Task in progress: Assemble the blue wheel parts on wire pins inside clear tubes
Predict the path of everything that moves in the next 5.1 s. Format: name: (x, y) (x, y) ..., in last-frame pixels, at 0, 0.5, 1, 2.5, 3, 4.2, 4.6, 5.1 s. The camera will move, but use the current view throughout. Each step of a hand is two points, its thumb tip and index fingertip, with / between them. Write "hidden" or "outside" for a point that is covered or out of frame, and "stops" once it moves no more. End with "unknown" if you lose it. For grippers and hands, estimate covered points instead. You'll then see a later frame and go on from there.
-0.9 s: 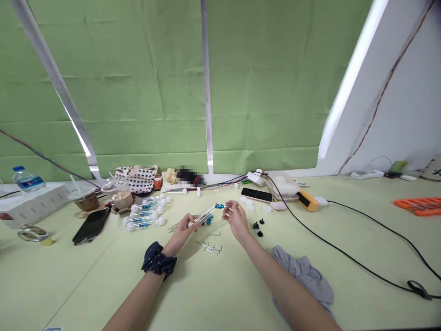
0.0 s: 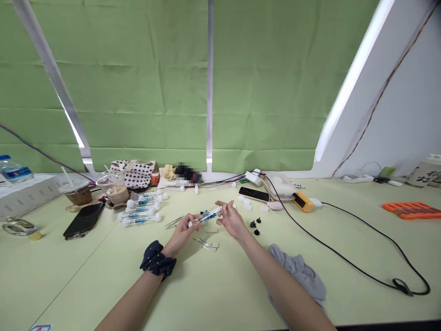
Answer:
clear tube with blue wheel parts: (207, 216) (210, 220) (194, 212) (201, 216) (203, 217) (202, 220) (146, 204) (135, 208)
white end cap: (233, 207) (233, 207) (233, 207) (230, 212) (220, 210) (217, 214) (163, 200) hidden
left hand: (200, 222)/(196, 226) (203, 226)/(198, 229) (191, 216)/(185, 220) (196, 222)/(189, 225) (197, 223)/(194, 225) (199, 226)/(200, 219) (153, 207)/(155, 200) (137, 210)/(141, 200)
right hand: (232, 200)/(227, 215) (223, 203)/(217, 208) (214, 233)/(216, 232) (228, 212)/(225, 209) (220, 212)/(216, 207) (215, 218)/(212, 211) (221, 214)/(220, 204) (221, 217)/(220, 214)

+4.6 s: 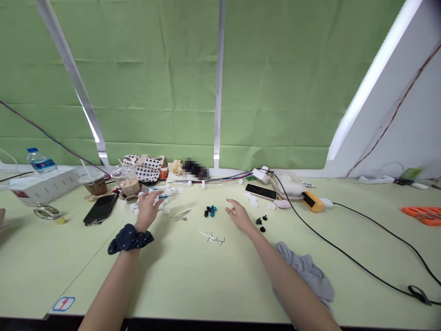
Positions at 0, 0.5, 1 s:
clear tube with blue wheel parts: (156, 197) (145, 200) hidden
left hand: (163, 200)/(164, 193) (147, 202)/(151, 193) (170, 191)/(170, 182)
right hand: (227, 209)/(226, 199) (227, 212)/(226, 209) (225, 213)/(225, 211)

